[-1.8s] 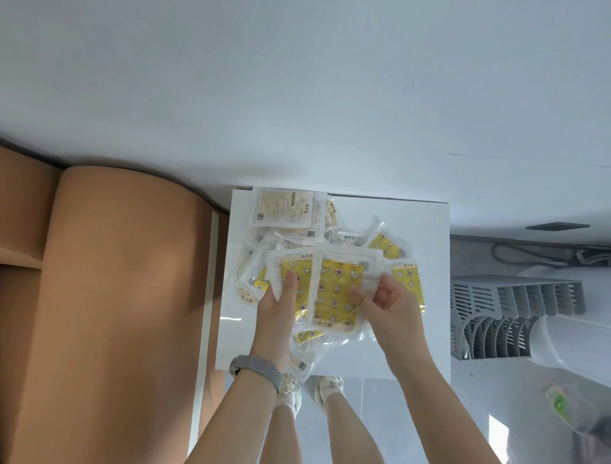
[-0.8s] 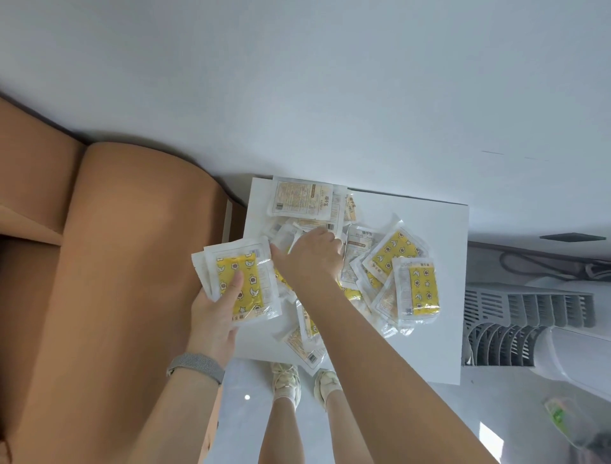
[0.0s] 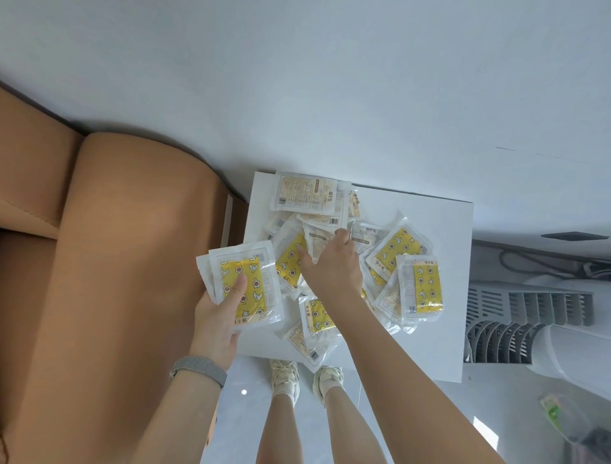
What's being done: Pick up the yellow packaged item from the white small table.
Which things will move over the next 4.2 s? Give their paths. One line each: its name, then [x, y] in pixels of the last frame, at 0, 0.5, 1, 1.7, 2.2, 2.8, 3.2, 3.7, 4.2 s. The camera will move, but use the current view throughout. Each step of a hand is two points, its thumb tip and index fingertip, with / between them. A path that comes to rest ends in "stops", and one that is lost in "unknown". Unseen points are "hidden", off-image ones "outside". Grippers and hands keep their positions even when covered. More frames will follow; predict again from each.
stack of yellow packets: [243, 287] [240, 287] [231, 282] [236, 261] [234, 258] [237, 267] [278, 240] hidden hidden
yellow patterned packet: [322, 242] [335, 260] [346, 221] [298, 203] [294, 205] [334, 209] [501, 272] hidden hidden
packet with white printed back: [305, 193] [305, 193] [305, 193] [305, 193] [308, 194] [320, 183] [484, 197] hidden hidden
left hand: [247, 275]/[244, 266] [246, 273]/[243, 265] [235, 269]/[233, 260] [240, 248]/[238, 240] [236, 244]/[232, 236] [241, 253]/[241, 245] [295, 216]/[295, 191] unknown
right hand: [301, 246]/[338, 234] [334, 278]/[350, 233] [327, 215]/[335, 218] [291, 220]/[299, 197] [294, 222]/[298, 207] [319, 201]/[330, 184] [513, 223]/[599, 195] unknown

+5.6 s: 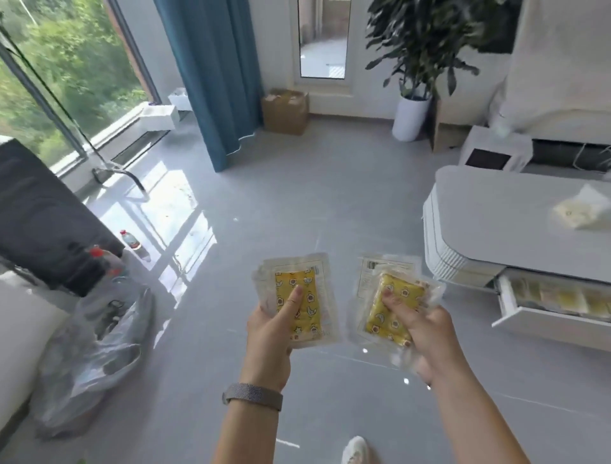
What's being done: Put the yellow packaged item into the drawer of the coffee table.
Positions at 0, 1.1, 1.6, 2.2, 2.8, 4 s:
stack of yellow packets: [297, 301] [558, 197] outside outside outside outside
yellow patterned packet: [395, 309] outside outside outside outside outside
packet with white printed back: [382, 277] outside outside outside outside outside
left hand: [302, 289]/[302, 282] [571, 189]/[568, 195] outside outside outside outside
right hand: [381, 293]/[383, 283] outside outside outside outside outside

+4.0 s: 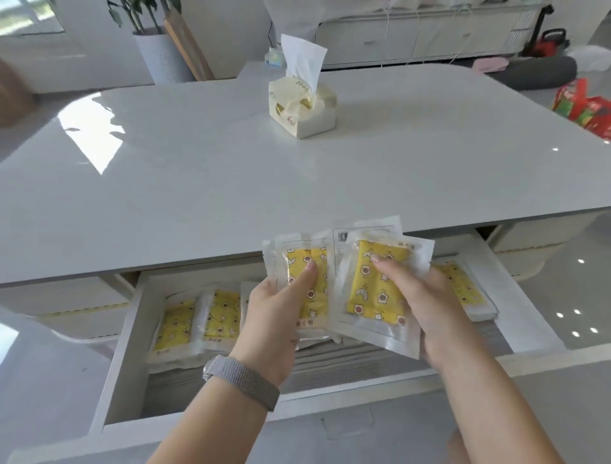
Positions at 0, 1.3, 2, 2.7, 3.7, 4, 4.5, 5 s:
stack of yellow packets: [304, 284] [324, 304] [325, 313] [323, 302] [147, 376] [150, 383] [159, 378] [137, 391]
yellow patterned packet: [380, 285] [326, 304] [325, 313] [323, 302] [147, 374] [150, 382] [159, 378] [137, 391]
packet with white printed back: [363, 239] [324, 245] hidden hidden hidden hidden hidden hidden
left hand: [319, 265]/[324, 269] [338, 287]/[332, 276] [326, 265]/[315, 262] [320, 282]/[322, 277] [105, 319]/[131, 310] [93, 335]/[120, 326] [146, 393]/[164, 386] [125, 368]/[155, 358]
right hand: [372, 261]/[365, 259] [344, 278]/[328, 263] [329, 270]/[316, 273] [333, 262]/[321, 262] [144, 356]/[161, 357] [155, 353]/[177, 360] [167, 387]/[200, 356] [172, 388]/[211, 374]

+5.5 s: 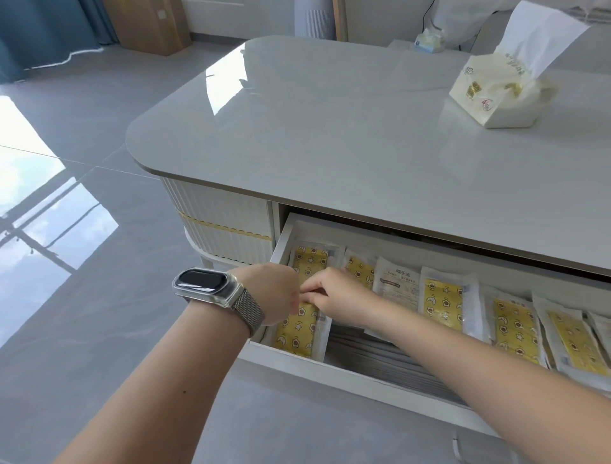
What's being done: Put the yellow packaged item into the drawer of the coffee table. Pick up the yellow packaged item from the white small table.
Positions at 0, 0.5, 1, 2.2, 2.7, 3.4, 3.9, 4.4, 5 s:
left hand: [289, 297]/[287, 298] [306, 306]/[303, 303] [353, 298]/[350, 279] unknown
right hand: [299, 293]/[293, 300] [304, 299]/[303, 287] [394, 281]/[383, 275] unknown

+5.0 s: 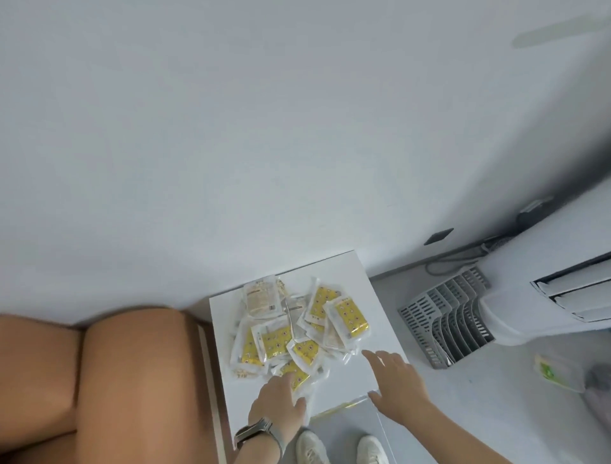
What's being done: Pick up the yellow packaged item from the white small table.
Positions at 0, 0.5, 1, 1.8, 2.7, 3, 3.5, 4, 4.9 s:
yellow patterned packet: [349, 318] [349, 318] [346, 311] [324, 321] [304, 334] [307, 336] [296, 320] [293, 326] [290, 328]
packet with white printed back: hidden hidden hidden [340, 301] [341, 320] [355, 318] [324, 327] [302, 329] [298, 331]
left hand: [304, 389]/[293, 364] [309, 334]/[304, 317] [314, 327]/[308, 312] [329, 318]/[329, 317] [310, 325]/[295, 322] [312, 330]/[295, 307] [303, 308]/[317, 319] [306, 315]/[303, 315] [295, 316]/[290, 317]
right hand: [367, 383]/[365, 342] [340, 317]/[358, 296] [334, 318]/[353, 297] [324, 314]/[319, 311] [329, 329]/[368, 312] [343, 326]/[362, 319] [327, 324]/[327, 322] [324, 299]/[331, 288] [318, 306]/[342, 273]

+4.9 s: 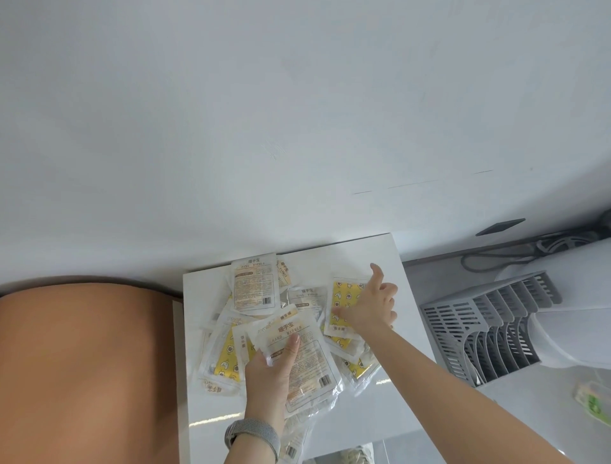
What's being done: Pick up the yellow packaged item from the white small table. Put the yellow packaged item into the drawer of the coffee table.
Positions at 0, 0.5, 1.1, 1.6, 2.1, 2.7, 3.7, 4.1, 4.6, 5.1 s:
yellow patterned packet: [289, 347] [287, 358] [274, 369] [277, 364] [280, 351] [296, 422] hidden hidden hidden hidden
packet with white printed back: [301, 359] [300, 371] [285, 379] [286, 372] [288, 359] outside hidden hidden hidden hidden
bunch of yellow patterned packets: [347, 305] [360, 295] [347, 324] [338, 321] [333, 315] outside hidden hidden hidden hidden
left hand: [299, 333]/[291, 330] [300, 346]/[293, 340] [288, 354]/[282, 345] [286, 346]/[282, 341] [298, 350]/[285, 336] [355, 421]/[334, 361] unknown
right hand: [332, 310]/[373, 266] [348, 302]/[373, 281] [337, 308]/[360, 336] [325, 308]/[345, 314] [320, 306]/[341, 295] [589, 368]/[599, 315] unknown

